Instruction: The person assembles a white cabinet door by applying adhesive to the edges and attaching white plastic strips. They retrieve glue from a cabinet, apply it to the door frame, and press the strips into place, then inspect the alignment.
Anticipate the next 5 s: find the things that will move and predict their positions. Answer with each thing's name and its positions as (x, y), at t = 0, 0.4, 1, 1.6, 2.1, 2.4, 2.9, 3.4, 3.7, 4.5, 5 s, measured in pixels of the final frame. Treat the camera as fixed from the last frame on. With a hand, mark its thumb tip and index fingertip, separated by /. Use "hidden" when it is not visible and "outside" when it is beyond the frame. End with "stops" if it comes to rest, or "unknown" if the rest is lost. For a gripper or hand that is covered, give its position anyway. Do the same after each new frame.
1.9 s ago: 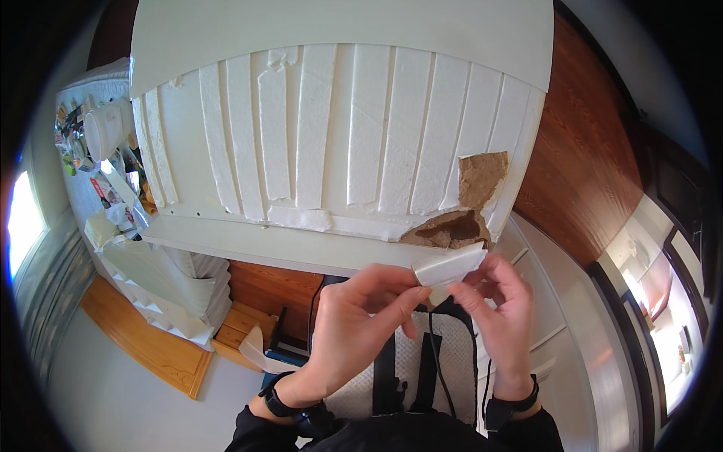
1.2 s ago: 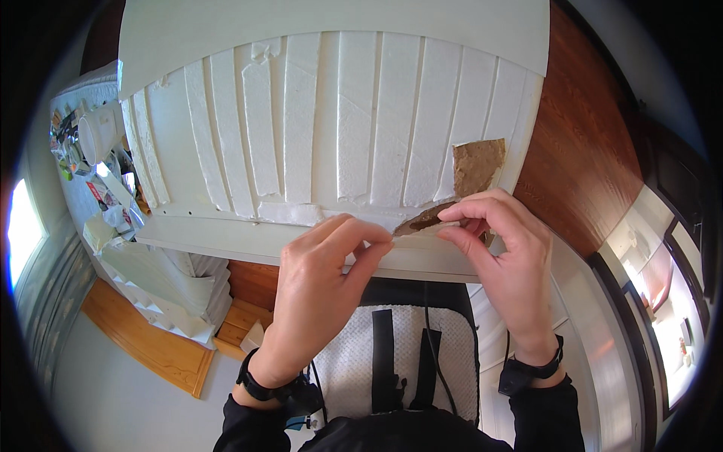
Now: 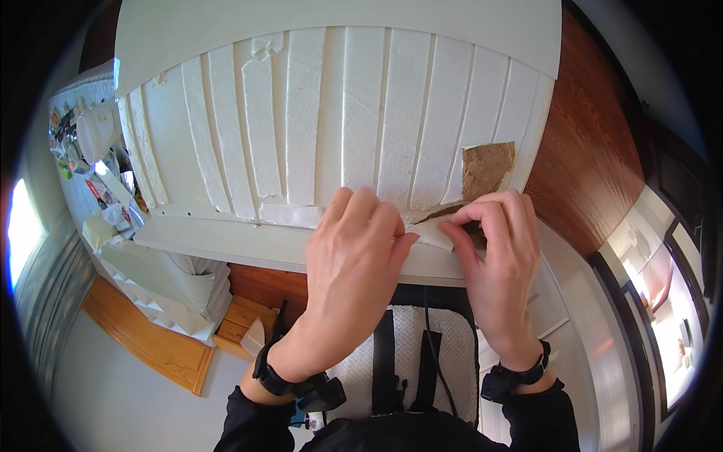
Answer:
white tapered panel fragment: (429, 232) (430, 231) (432, 229) (433, 221) (445, 227) stops
white squarish fragment with brown backing: (487, 169) (487, 169) (487, 169) (487, 169) (490, 165) (515, 224) (486, 229) (477, 230) (476, 228) (470, 225) (471, 224)
left hand: (403, 240)/(390, 238) (408, 235)/(392, 231) (409, 238)/(389, 232) (423, 234)/(402, 231) (461, 170)/(460, 144) (480, 242)/(496, 242) (458, 268)/(476, 266) (447, 250)/(452, 244) (449, 245)/(446, 241) (435, 242)/(397, 246) (443, 237)/(399, 237)
right hand: (456, 225)/(469, 220) (462, 225)/(471, 225) (453, 213)/(490, 205) (452, 232)/(488, 217) (505, 233)/(532, 225) (527, 271)/(514, 239) (493, 248)/(489, 254) (483, 248)/(490, 258) (483, 248)/(492, 261) (468, 241)/(514, 234) (471, 240)/(517, 234)

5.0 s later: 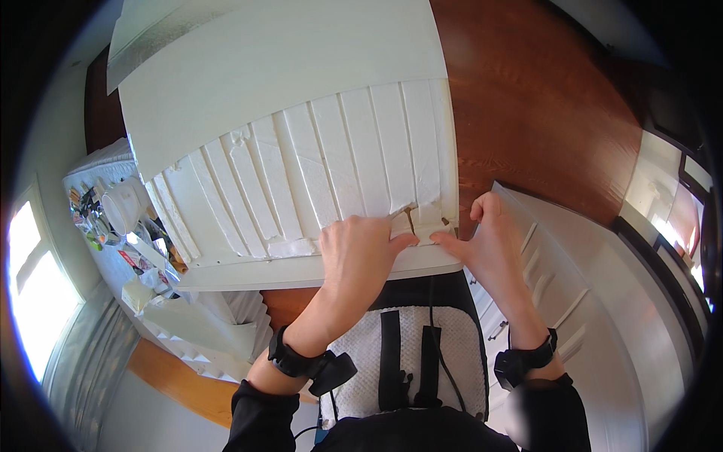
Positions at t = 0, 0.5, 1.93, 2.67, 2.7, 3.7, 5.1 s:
left hand: (412, 240)/(377, 249) (385, 232)/(352, 242) (391, 224)/(394, 219) (392, 228)/(366, 226) (391, 227)/(364, 227) (394, 220)/(369, 199) (368, 228)/(363, 227)
right hand: (441, 237)/(480, 220) (432, 233)/(472, 213) (434, 236)/(477, 214) (424, 240)/(470, 206) (424, 239)/(470, 206) (419, 219)/(464, 176) (420, 209)/(419, 206)

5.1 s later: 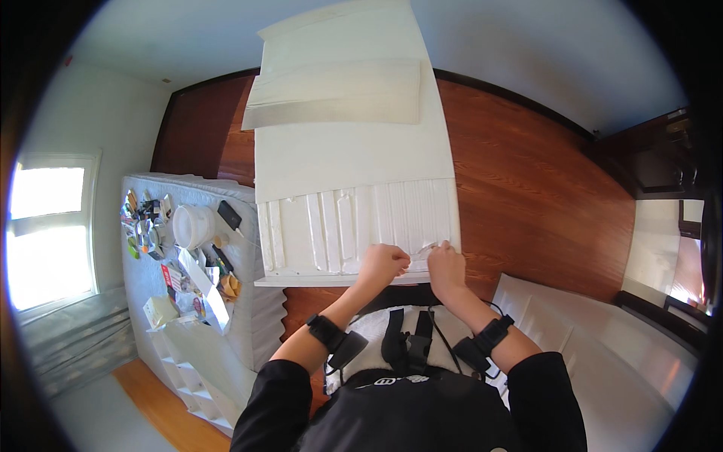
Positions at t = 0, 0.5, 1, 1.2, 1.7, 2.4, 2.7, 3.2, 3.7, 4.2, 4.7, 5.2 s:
glossy white plastic sheet: (336, 94) (336, 94) (320, 86) (225, 114) (396, 154) (359, 219) (366, 231) (364, 234) (367, 231) (367, 230) (366, 231) (375, 228)
left hand: (408, 259)/(404, 261) (249, 164)/(253, 164) (235, 107)/(240, 109) (166, 157)/(168, 158) (233, 209)/(242, 189) (254, 247)/(255, 247) (266, 256)/(269, 253) (256, 262)/(260, 260) (265, 253)/(268, 252) (267, 256)/(269, 255) (268, 256)/(270, 255) (274, 256)/(274, 258)
right hand: (438, 257)/(438, 256) (462, 261)/(466, 265) (360, 270)/(368, 265) (265, 234)/(281, 200) (408, 255)/(415, 222) (468, 250)/(471, 243) (477, 254)/(477, 253) (484, 258)/(485, 257) (480, 250)/(482, 248) (474, 249)/(475, 248) (473, 249)/(477, 249) (481, 249)/(485, 250)

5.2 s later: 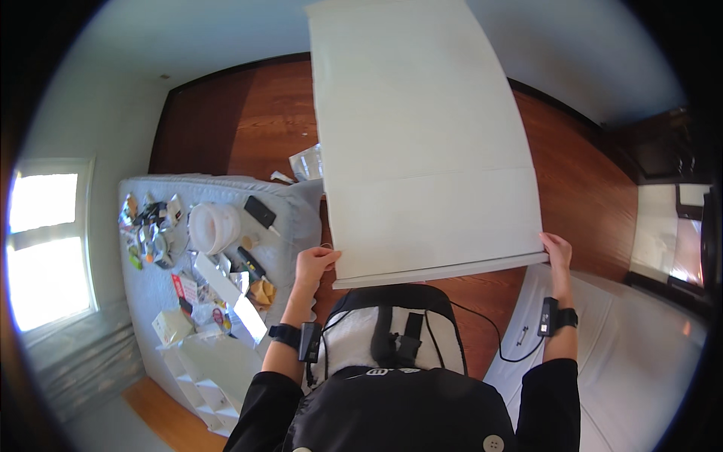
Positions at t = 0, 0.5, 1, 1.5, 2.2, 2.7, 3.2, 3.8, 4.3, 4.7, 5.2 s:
glossy white plastic sheet: (435, 218) (434, 222) (436, 221) (437, 221) (454, 227) (482, 286) (349, 177) (264, 170) (282, 156) (382, 179) (437, 211)
left hand: (338, 253)/(336, 255) (341, 253)/(339, 257) (339, 254)/(336, 257) (333, 252)/(332, 255) (316, 254)/(314, 258) unknown
right hand: (541, 234)/(542, 234) (543, 234)/(543, 235) (545, 235)/(544, 236) (543, 233)/(542, 237) (593, 238)/(591, 246) (688, 280)/(664, 220) (527, 238)/(506, 224) (440, 192)/(437, 179) (477, 176)/(459, 157) (513, 175)/(500, 168) (534, 228)/(533, 229)

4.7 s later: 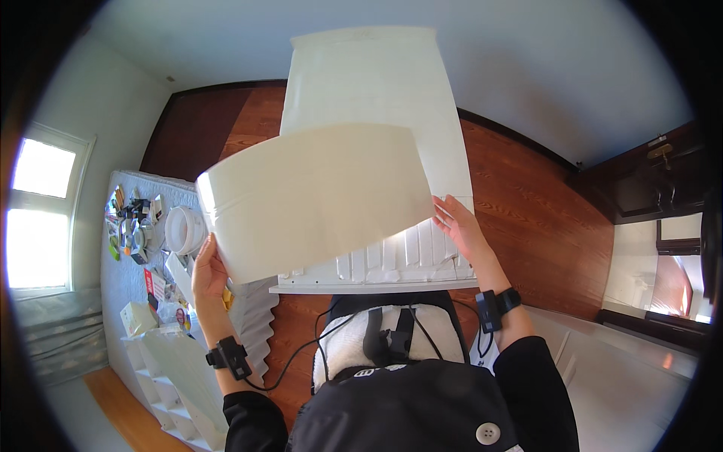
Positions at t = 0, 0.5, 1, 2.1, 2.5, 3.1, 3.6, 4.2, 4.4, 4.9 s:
glossy white plastic sheet: (316, 198) (375, 234) (377, 241) stops
left hand: (210, 238)/(217, 233) (271, 243)/(274, 241) (275, 248)/(276, 248) stops
right hand: (446, 201)/(439, 196) (476, 257)/(477, 258) (475, 263)/(477, 265) stops

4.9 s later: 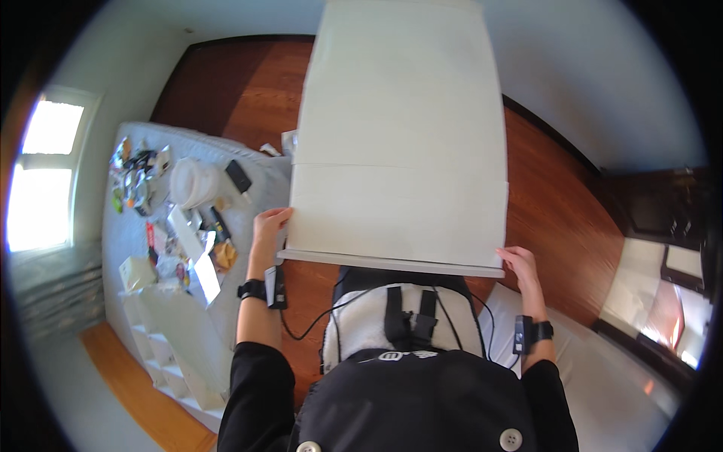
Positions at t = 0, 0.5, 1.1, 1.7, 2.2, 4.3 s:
glossy white plastic sheet: (398, 214) (397, 214) (394, 211) (430, 108) (377, 182) (402, 206)
left hand: (290, 209)/(291, 211) (294, 210)/(292, 213) (289, 206)/(293, 208) (381, 244)/(388, 236) (231, 144)/(263, 137) (297, 224)/(299, 225)
right hand: (497, 250)/(500, 253) (500, 249)/(504, 253) (505, 248)/(504, 251) (450, 203)/(450, 170) (456, 225)/(444, 202) (522, 210)/(518, 207)

